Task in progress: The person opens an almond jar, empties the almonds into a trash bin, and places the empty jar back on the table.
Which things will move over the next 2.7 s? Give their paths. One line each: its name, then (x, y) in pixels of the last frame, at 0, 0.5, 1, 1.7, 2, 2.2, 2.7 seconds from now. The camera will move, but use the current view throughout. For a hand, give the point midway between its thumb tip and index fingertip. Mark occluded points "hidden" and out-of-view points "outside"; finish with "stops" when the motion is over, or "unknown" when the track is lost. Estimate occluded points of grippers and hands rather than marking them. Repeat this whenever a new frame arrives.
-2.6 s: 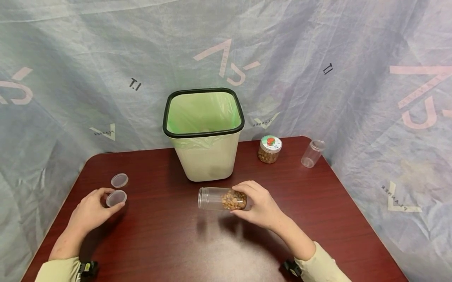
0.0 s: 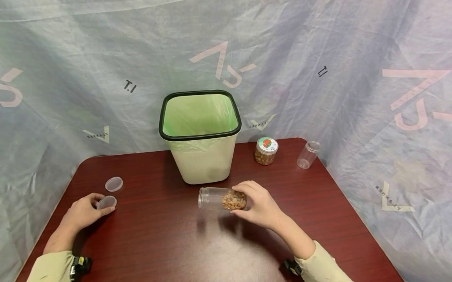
left hand: (108, 204) (105, 203) (102, 181) (111, 153) (114, 144) (119, 137) (135, 122)

